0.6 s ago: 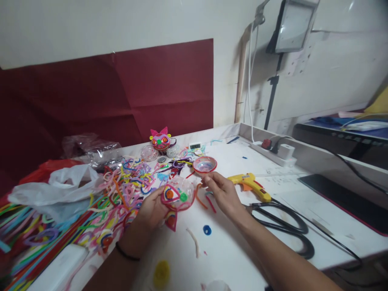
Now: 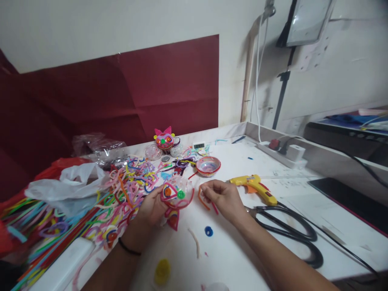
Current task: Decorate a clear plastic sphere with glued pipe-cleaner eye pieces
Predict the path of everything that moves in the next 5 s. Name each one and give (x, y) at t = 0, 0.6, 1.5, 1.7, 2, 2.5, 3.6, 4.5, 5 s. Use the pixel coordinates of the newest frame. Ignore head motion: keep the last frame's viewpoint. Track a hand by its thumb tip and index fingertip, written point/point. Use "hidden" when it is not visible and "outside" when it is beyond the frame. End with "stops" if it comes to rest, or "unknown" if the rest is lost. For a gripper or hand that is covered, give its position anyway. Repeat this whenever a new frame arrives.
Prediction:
clear plastic half-sphere with pipe-cleaner eye and green nose: (178, 192) (178, 192) (169, 183) (168, 182) (168, 182) (170, 183) (172, 184) (173, 185) (177, 191)
pink teardrop pipe-cleaner eye piece: (173, 219) (173, 219) (173, 219) (170, 223) (173, 217) (190, 210) (193, 211) (199, 207) (204, 205)
left hand: (166, 187)/(172, 185) (165, 187)/(173, 185) (155, 181)/(161, 170) (154, 181)/(160, 170) (156, 182)/(160, 170) (157, 182)/(162, 170) (159, 183)/(164, 171) (160, 183)/(167, 174) (165, 184)/(170, 180)
right hand: (201, 187)/(201, 193) (202, 189)/(205, 196) (173, 212)/(179, 207) (174, 215)/(177, 207) (179, 209)/(179, 209) (198, 201)/(194, 200) (194, 212)/(190, 204) (194, 203)/(195, 198) (199, 201)/(204, 194)

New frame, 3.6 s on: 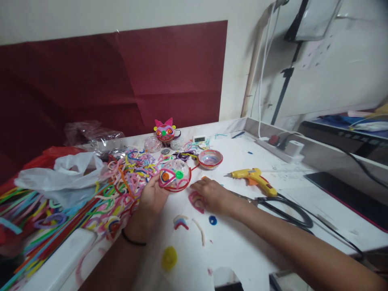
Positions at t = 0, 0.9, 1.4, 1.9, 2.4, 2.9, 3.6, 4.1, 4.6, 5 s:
clear plastic half-sphere with pipe-cleaner eye and green nose: (175, 175) (176, 177) (182, 181) (182, 181) (182, 180) (181, 181) (178, 178) stops
pink teardrop pipe-cleaner eye piece: (197, 201) (203, 197) (210, 194) (199, 205) stops
yellow hot glue gun: (253, 177) (253, 177) (253, 177) (253, 177) (253, 177) (253, 177) (253, 177) (253, 177) (253, 172) (269, 159)
left hand: (162, 174)/(167, 162) (163, 174)/(169, 165) (169, 174)/(174, 171) (169, 174)/(170, 174) (171, 176)/(171, 176) (172, 177)/(173, 173) (167, 174)/(174, 167) (168, 174)/(173, 163) (167, 179)/(166, 164) (166, 174)/(174, 165)
right hand: (198, 202)/(193, 195) (199, 193)/(200, 189) (207, 191)/(210, 184) (207, 195)/(206, 193) (240, 186)/(239, 186) (199, 194)/(195, 181) (234, 176)/(231, 173) (282, 187)/(276, 188) (255, 181)/(265, 182) (276, 173)/(277, 175)

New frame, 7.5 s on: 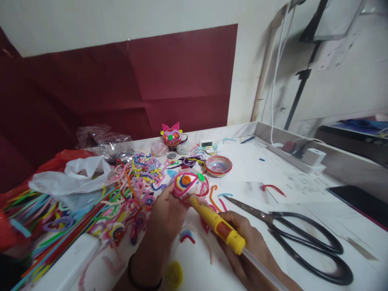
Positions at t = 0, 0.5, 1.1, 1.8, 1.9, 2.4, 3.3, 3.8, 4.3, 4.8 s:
yellow hot glue gun: (218, 224) (220, 224) (220, 226) (219, 227) (221, 226) (215, 232) (218, 232) (224, 226) (227, 223) (229, 221)
right hand: (221, 230)/(217, 217) (222, 230)/(218, 215) (222, 232)/(219, 219) (222, 230)/(218, 220) (222, 229)/(219, 218) (218, 231)/(215, 229) (219, 231)/(216, 227) (222, 225)/(220, 221) (224, 225)/(224, 218) (226, 224)/(226, 217)

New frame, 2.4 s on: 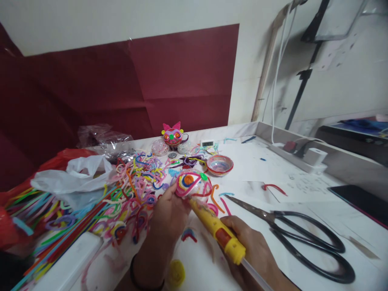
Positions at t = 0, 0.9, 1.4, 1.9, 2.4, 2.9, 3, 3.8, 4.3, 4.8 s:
clear plastic half-sphere with pipe-cleaner eye and green nose: (193, 186) (193, 185) (193, 187) (193, 188) (193, 188) (193, 188) (193, 188) (195, 190) (199, 191) (199, 191)
yellow hot glue gun: (218, 230) (220, 230) (226, 225) (229, 221) (231, 219) (237, 218) (241, 214) (263, 198) (261, 200) (266, 201)
left hand: (180, 186)/(186, 171) (180, 185)/(187, 173) (179, 184)/(186, 172) (178, 185)/(185, 173) (178, 184)/(186, 173) (178, 184)/(185, 173) (178, 184)/(185, 173) (188, 188)/(188, 171) (187, 186)/(190, 176) (189, 187)/(196, 183)
right hand: (221, 229)/(217, 227) (222, 229)/(218, 226) (224, 224)/(222, 219) (226, 223)/(226, 217) (228, 222)/(228, 216) (233, 223)/(235, 212) (234, 222)/(237, 211) (259, 208)/(265, 206) (255, 195)/(254, 189) (205, 215)/(193, 202)

